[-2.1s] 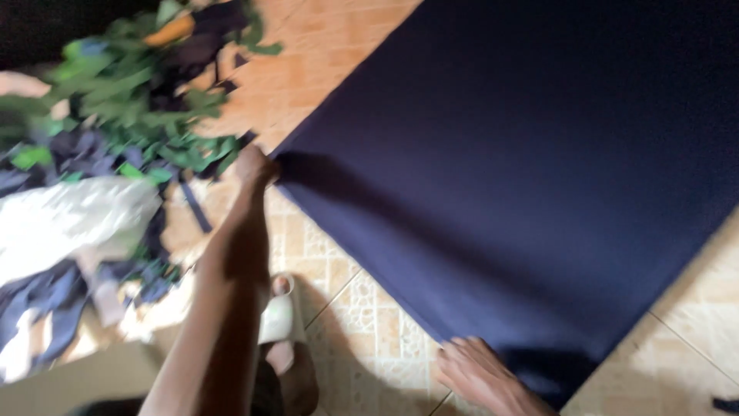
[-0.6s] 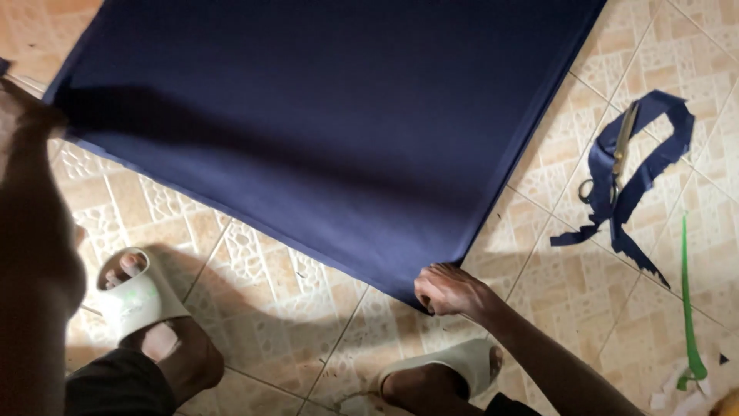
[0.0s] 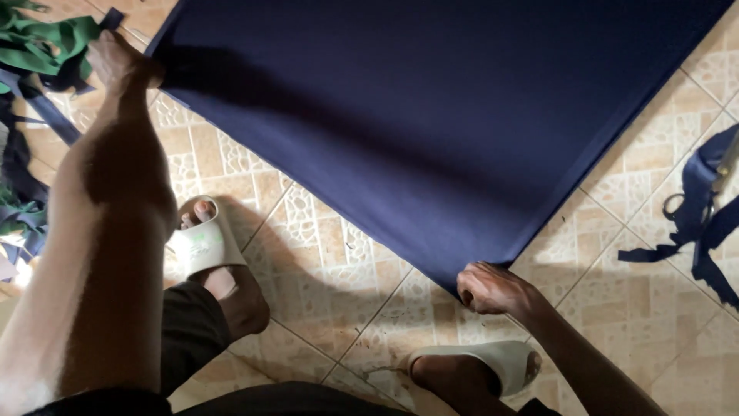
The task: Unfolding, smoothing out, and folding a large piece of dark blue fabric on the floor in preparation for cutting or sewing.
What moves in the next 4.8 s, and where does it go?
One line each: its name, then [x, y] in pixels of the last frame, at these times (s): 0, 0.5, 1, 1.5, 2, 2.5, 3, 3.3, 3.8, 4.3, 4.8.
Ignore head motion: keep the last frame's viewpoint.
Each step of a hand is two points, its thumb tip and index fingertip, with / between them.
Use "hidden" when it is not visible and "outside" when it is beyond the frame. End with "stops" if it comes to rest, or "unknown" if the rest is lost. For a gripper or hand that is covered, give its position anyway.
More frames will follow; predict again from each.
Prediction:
left hand: [156, 74]/[119, 52] [153, 79]/[119, 56] [400, 121]/[411, 101] [495, 281]/[522, 250] [480, 279]/[514, 250] [485, 297]/[512, 252] [489, 292]/[513, 253] [491, 291]/[515, 254] [493, 290]/[519, 256] [505, 293]/[504, 273] [288, 92]/[247, 67]
right hand: [484, 300]/[482, 303] [484, 299]/[481, 301] [471, 305]/[469, 305] [551, 159]/[575, 139] [566, 187]/[573, 197] [542, 209]/[547, 225] [575, 136]/[612, 123] [609, 124]/[647, 113] [602, 114]/[647, 103] [561, 137]/[595, 119] [331, 210]/[332, 174]

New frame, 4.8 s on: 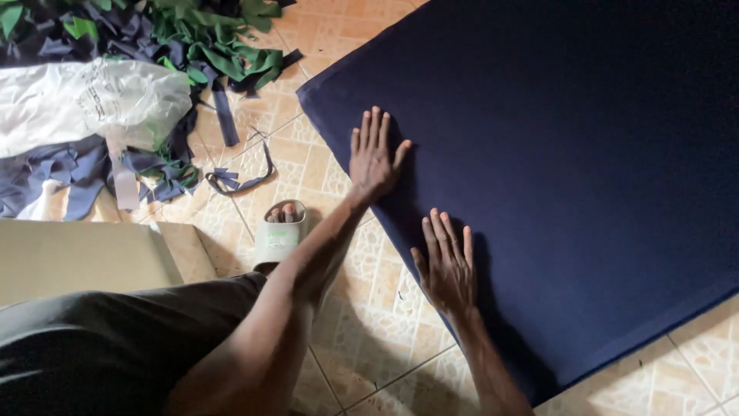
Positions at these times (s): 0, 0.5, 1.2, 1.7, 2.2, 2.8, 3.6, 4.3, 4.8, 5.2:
left hand: [410, 143]/[386, 115] [370, 103]/[355, 72] [550, 358]/[584, 325] [558, 413]/[594, 372] outside/[591, 378] [547, 282]/[556, 231] [550, 279]/[560, 229] [404, 134]/[395, 102] [381, 111]/[367, 84] [432, 266]/[418, 240]
right hand: [412, 250]/[425, 219] [409, 254]/[421, 223] [613, 223]/[616, 211] [707, 236]/outside [670, 238]/[718, 226] [619, 217]/[660, 200] [606, 217]/[647, 207] [598, 214]/[640, 205] [547, 317]/[582, 281] [501, 327]/[507, 307]

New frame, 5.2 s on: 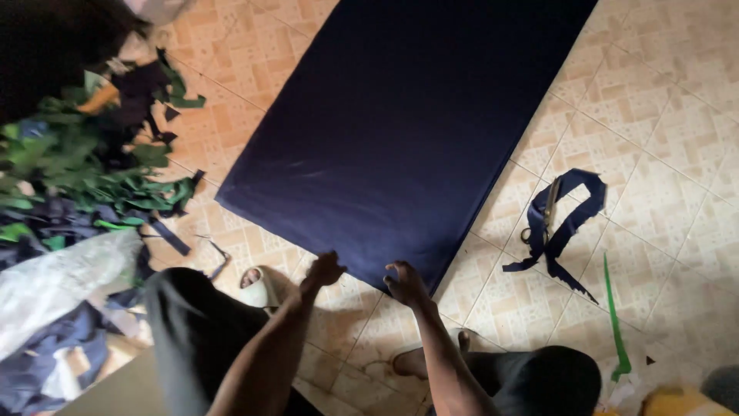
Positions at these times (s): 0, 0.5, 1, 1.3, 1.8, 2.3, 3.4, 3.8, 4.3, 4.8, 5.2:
left hand: [350, 265]/[338, 255] outside [267, 365]/[285, 351] [262, 277]/[300, 288] unknown
right hand: [386, 276]/[387, 266] [405, 360]/[398, 356] [465, 345]/[440, 337] [603, 346]/[543, 305] unknown

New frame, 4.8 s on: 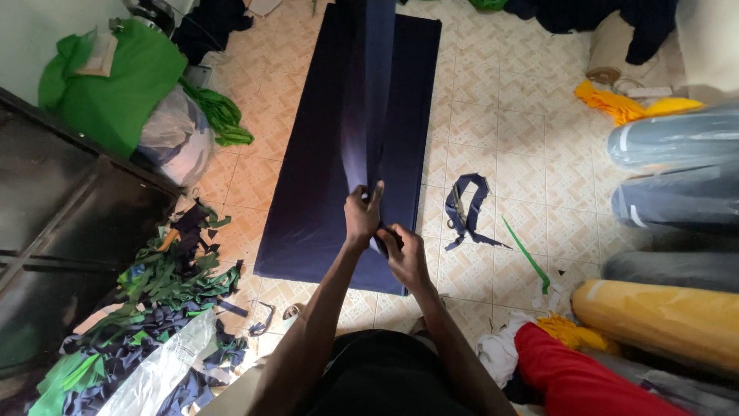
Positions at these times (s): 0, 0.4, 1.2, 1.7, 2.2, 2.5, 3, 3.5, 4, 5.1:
dark blue fabric sheet: [369, 92] [376, 88] [360, 114] [370, 124] [381, 149] [382, 156] [378, 161] [396, 155] [376, 140] [389, 166]
left hand: [380, 185]/[375, 193] [360, 195]/[356, 201] [322, 217]/[319, 219] [328, 229]/[322, 237] [241, 223]/[244, 239] [234, 224]/[240, 240] [168, 218]/[180, 235] [227, 213]/[234, 224] [383, 262]/[373, 271] [295, 216]/[285, 226]
right hand: [381, 232]/[379, 241] [368, 236]/[369, 253] [417, 238]/[415, 250] [435, 237]/[437, 240] [520, 243]/[523, 244] [530, 241]/[533, 240] [582, 248]/[581, 245] [562, 248]/[557, 245] [389, 257]/[392, 257] [473, 257]/[474, 257]

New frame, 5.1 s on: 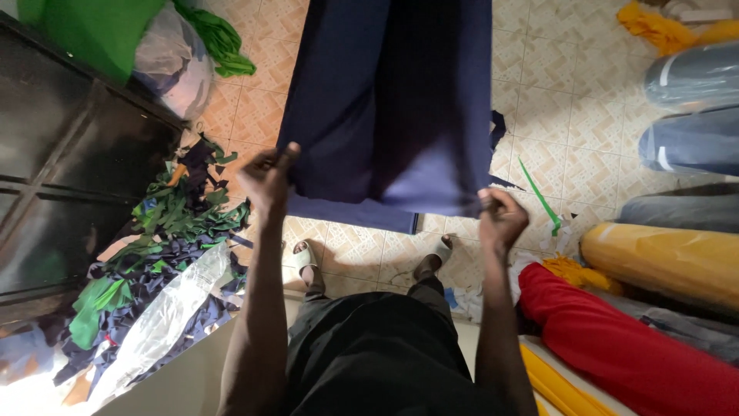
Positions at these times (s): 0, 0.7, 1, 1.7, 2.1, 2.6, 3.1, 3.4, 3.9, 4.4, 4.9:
dark blue fabric sheet: [398, 87] [407, 84] [402, 77] [411, 74] [420, 72] [422, 47] outside outside [438, 36] [407, 46] [417, 54]
left hand: [295, 143]/[286, 154] [371, 165]/[359, 162] [413, 170]/[400, 169] [403, 168]/[399, 166] [397, 167]/[397, 165] [319, 158]/[316, 154] [281, 142]/[282, 139] [257, 144]/[253, 142] [247, 133]/[251, 135] [368, 146]/[363, 145] [406, 164]/[404, 162]
right hand: [485, 191]/[486, 190] [430, 195]/[431, 194] [408, 188]/[411, 181] [402, 180]/[404, 175] [404, 174]/[406, 172] [499, 157]/[499, 152] [523, 59]/[520, 56] [534, 90]/[532, 92] [594, 206]/[600, 197] [424, 178]/[427, 173] [409, 178]/[409, 176]

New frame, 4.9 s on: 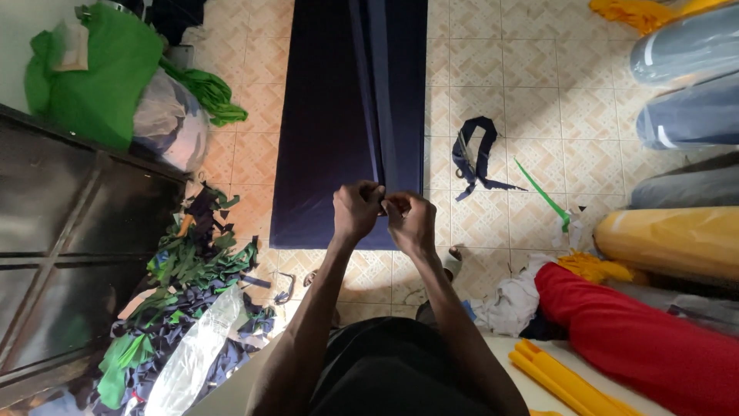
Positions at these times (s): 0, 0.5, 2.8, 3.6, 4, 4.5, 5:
dark blue fabric sheet: [373, 87] [374, 87] [255, 106] [352, 173] [350, 171] [345, 177] [344, 197]
right hand: [386, 203]/[386, 201] [377, 202]/[378, 200] [442, 151]/[439, 153] [431, 199]/[431, 201] [426, 213]/[425, 218] [413, 220]/[416, 221] [412, 231]/[415, 234]

